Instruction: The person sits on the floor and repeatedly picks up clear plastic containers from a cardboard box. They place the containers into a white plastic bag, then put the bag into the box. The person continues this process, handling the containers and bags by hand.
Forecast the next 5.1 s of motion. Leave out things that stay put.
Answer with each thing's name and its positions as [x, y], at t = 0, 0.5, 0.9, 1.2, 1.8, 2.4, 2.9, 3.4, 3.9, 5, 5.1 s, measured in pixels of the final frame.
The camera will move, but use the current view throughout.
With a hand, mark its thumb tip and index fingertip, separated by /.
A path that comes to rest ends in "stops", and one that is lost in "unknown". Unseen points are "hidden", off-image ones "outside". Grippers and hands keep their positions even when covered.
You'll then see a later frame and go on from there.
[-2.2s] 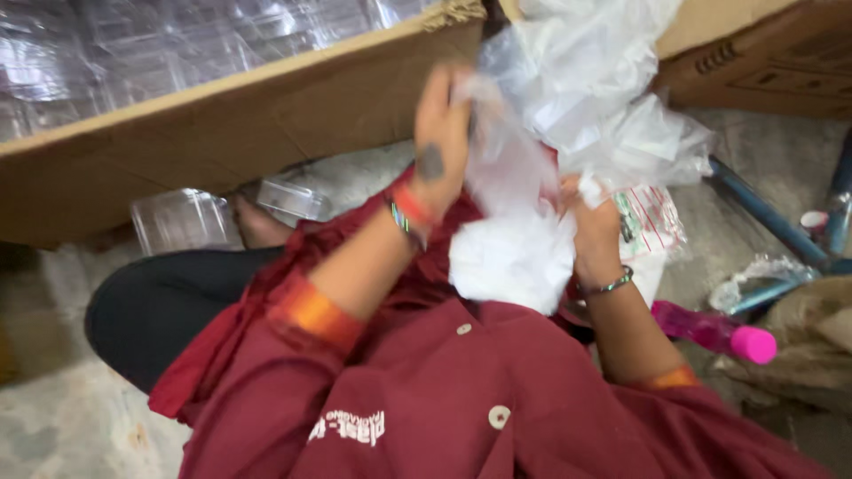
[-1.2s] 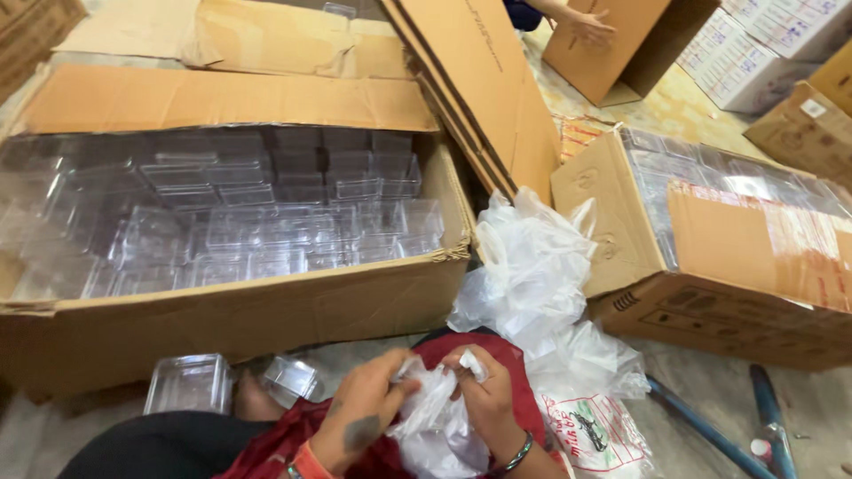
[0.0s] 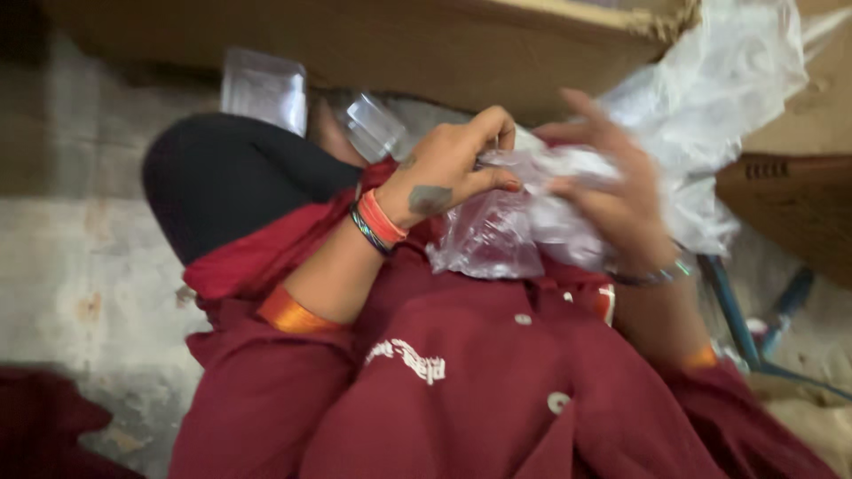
bunch of white plastic bags: [572, 206] [497, 218] [453, 225] [458, 220] [443, 221] [450, 194] [456, 192] [472, 211] [453, 208] [446, 217] [455, 236]
thin translucent plastic bag: [490, 224] [469, 211] [448, 209] [483, 223] [501, 110] [489, 210] [477, 121] [438, 121] [469, 194] [474, 191] [454, 176]
left hand: [517, 171]/[497, 133] [453, 137]/[449, 122] [445, 127]/[441, 134] [441, 128]/[431, 137] [437, 131]/[430, 123] [460, 134]/[448, 104] [428, 126]/[429, 97] [402, 90]/[393, 96] [428, 120]/[420, 116] [416, 110]/[420, 128] [381, 85]/[392, 102]
right hand: [557, 179]/[575, 128] [497, 129]/[499, 133] [492, 137]/[462, 138] [474, 136]/[465, 140] [495, 130]/[481, 118] [487, 120]/[483, 136] [533, 111]/[508, 108] [504, 108]/[478, 108] [476, 126]/[472, 113] [517, 129]/[492, 131] [469, 146]/[452, 149]

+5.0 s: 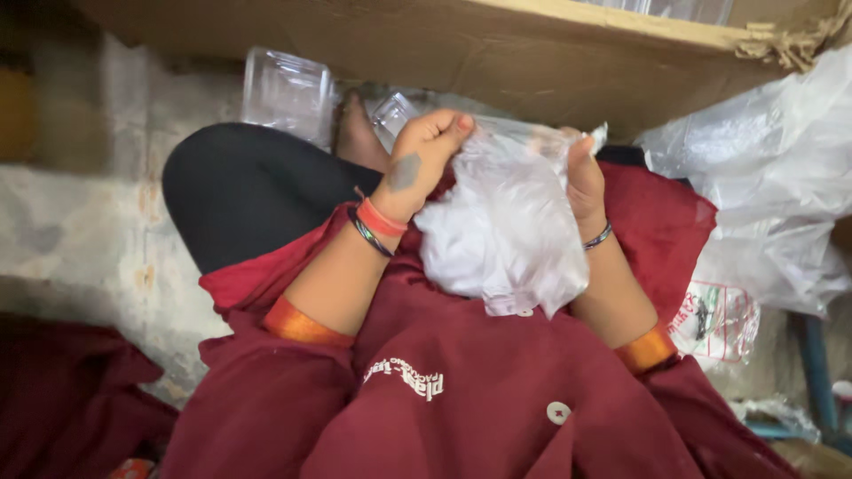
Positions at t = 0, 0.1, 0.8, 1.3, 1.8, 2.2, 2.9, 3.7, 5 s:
bunch of white plastic bags: [486, 239] [495, 259] [455, 208] [447, 198] [448, 184] [451, 187] [481, 202] [488, 258] [714, 211]
thin translucent plastic bag: [522, 213] [501, 194] [422, 126] [436, 118] [455, 111] [454, 103] [507, 131] [482, 157] outside
clear plastic container: [393, 117] [393, 117] [423, 122] [438, 124] [446, 118] [453, 114] [508, 119] [477, 179] hidden
clear plastic box container: [288, 96] [288, 96] [288, 96] [288, 96] [288, 96] [288, 96] [288, 96] [288, 96] [282, 62]
left hand: [468, 116]/[470, 135] [430, 87]/[440, 108] [384, 99]/[381, 88] [404, 85]/[416, 64] [411, 66]/[413, 59] [410, 90]/[413, 95] [474, 54]/[489, 60] [477, 75]/[482, 102] [303, 77]/[260, 54]
right hand: [582, 150]/[552, 147] [523, 162]/[504, 162] [442, 113]/[454, 91] [465, 102]/[461, 93] [455, 99]/[459, 93] [444, 117]/[443, 110] [545, 83]/[542, 81] [497, 212]/[478, 184] outside

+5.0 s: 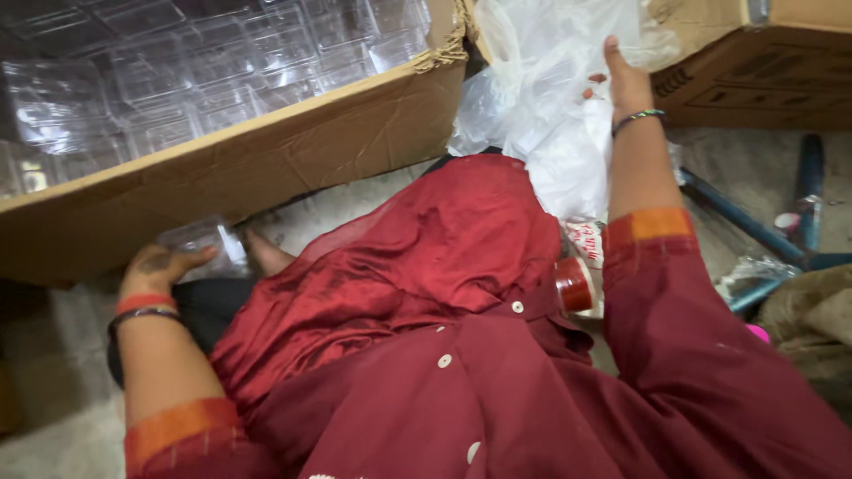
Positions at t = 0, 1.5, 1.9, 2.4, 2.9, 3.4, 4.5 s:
bunch of white plastic bags: [570, 162] [452, 190] [446, 194] [444, 188] [408, 204] [396, 185] [391, 183]
clear plastic box container: [204, 250] [197, 249] [181, 259] [171, 260] [319, 199] [322, 194] [324, 202]
left hand: [222, 250]/[185, 254] [218, 244]/[195, 248] [199, 251]/[151, 248] [220, 265]/[170, 246] [316, 217]/[289, 164] [317, 197]/[272, 153] [323, 212]/[268, 185]
right hand: [609, 29]/[599, 57] [365, 189]/[363, 179] [368, 176]/[363, 172] [366, 175]/[359, 166] [337, 216]/[313, 156] [354, 210]/[328, 149] [350, 226]/[326, 162]

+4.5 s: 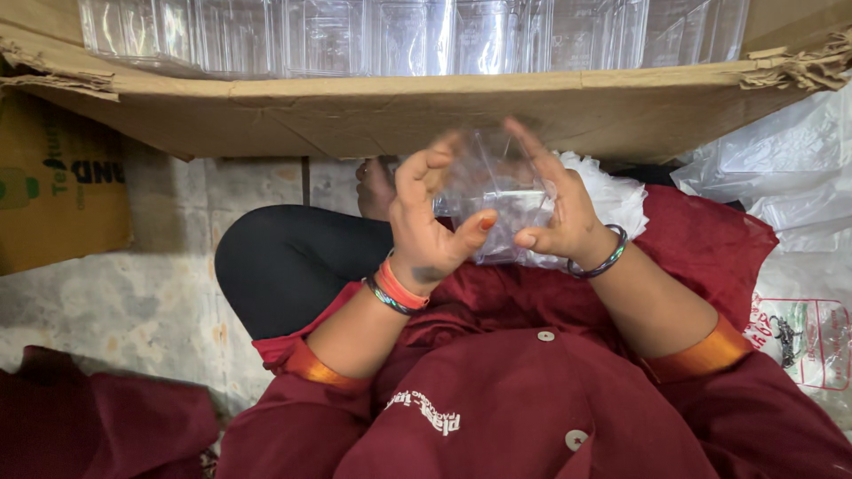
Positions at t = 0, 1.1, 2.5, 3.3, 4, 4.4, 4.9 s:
bunch of white plastic bags: [586, 206] [581, 207] [578, 207] [550, 278] [534, 213] [534, 223] [541, 274]
clear plastic box container: [490, 189] [501, 193] [500, 192] [498, 185] [471, 165] [478, 167] [466, 176]
left hand: [493, 218]/[439, 151] [494, 229]/[473, 130] [497, 222]/[472, 137] [486, 160]/[472, 132] [478, 128]/[488, 124] [470, 118]/[450, 118] [549, 264]/[530, 213]
right hand: [517, 246]/[508, 131] [533, 237]/[517, 133] [527, 234]/[512, 141] [537, 203]/[523, 170] [495, 130]/[480, 137] [505, 136]/[504, 141] [596, 198]/[581, 170]

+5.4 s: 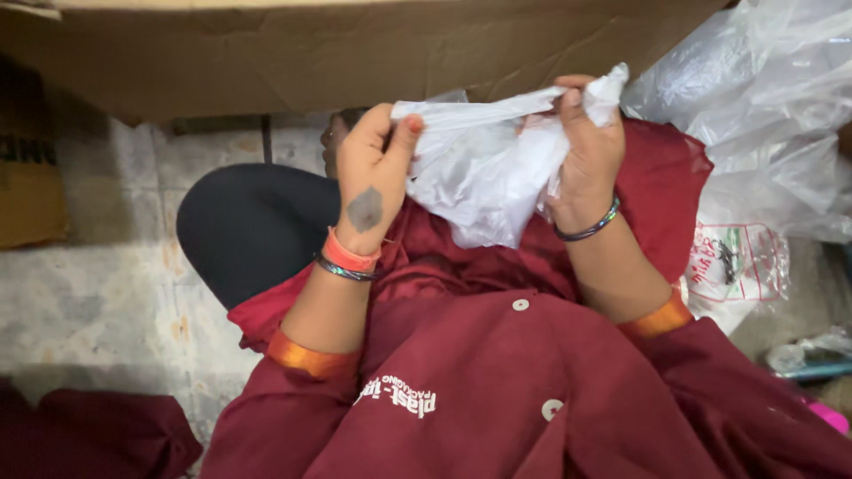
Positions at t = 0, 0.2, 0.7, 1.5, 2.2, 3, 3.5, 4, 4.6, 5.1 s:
bunch of white plastic bags: [513, 186] [511, 196] [518, 185] [521, 188] [491, 221] [488, 214] [485, 197] [489, 193] [492, 222] [657, 103]
clear plastic box container: [446, 113] [446, 113] [446, 113] [446, 113] [446, 113] [446, 113] [446, 113] [450, 140] [451, 156] outside
thin translucent plastic bag: [466, 133] [462, 98] [495, 179] [494, 146] [478, 190] [452, 162] [451, 132] [453, 140] [442, 154] [839, 8]
left hand: [419, 120]/[420, 128] [425, 124]/[418, 113] [449, 163]/[447, 124] [454, 144]/[452, 136] [456, 132]/[457, 141] [370, 63]/[387, 94] [411, 103]/[408, 97] [409, 96]/[409, 73] [392, 78]/[395, 81] [391, 81]/[365, 53]
right hand: [568, 96]/[561, 90] [549, 102]/[534, 95] [550, 117]/[539, 120] [553, 104]/[558, 111] [481, 149]/[472, 136] [487, 130]/[465, 136] [496, 106]/[504, 87] [492, 96]/[482, 76] [484, 114]/[477, 96] outside

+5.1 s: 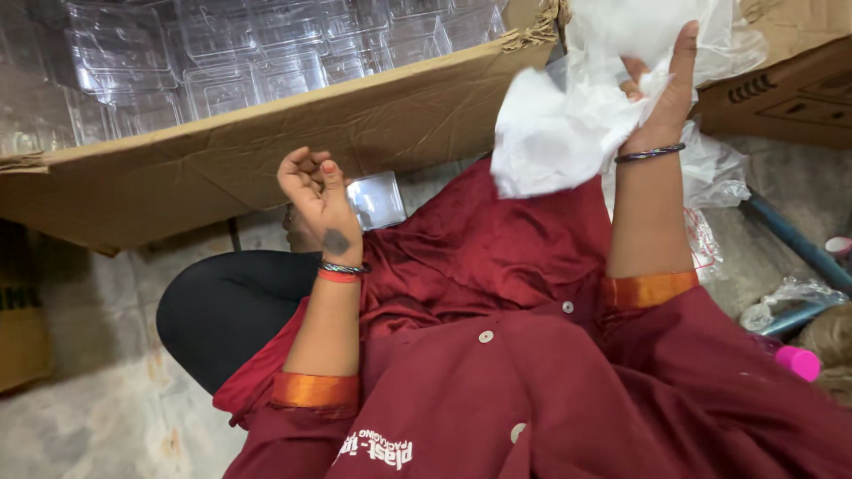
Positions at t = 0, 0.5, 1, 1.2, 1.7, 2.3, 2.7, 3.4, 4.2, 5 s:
bunch of white plastic bags: [552, 133] [426, 210] [423, 201] [414, 218] [417, 234] [417, 248] [445, 257] [446, 249] [470, 266] [426, 190]
clear plastic container: [375, 201] [375, 201] [375, 201] [375, 201] [375, 201] [375, 201] [375, 201] [388, 193] [393, 233] hidden
thin translucent plastic bag: hidden hidden hidden hidden [422, 224] [406, 197] [391, 197] [399, 193] [389, 234] hidden
left hand: [330, 164]/[306, 149] [436, 195]/[397, 160] [403, 183]/[381, 174] [391, 174]/[392, 177] [382, 174]/[375, 173] [337, 163]/[352, 172] [347, 175]/[342, 170] [349, 171]/[344, 154] [330, 162]/[343, 158] [434, 196]/[385, 133]
right hand: [679, 31]/[652, 25] [436, 107]/[411, 101] [444, 123]/[441, 139] [428, 151]/[418, 157] [401, 181]/[400, 166] [434, 144]/[411, 157] [411, 173]/[419, 173] [420, 155]/[404, 148] [425, 216]/[407, 223] [415, 119]/[430, 128]

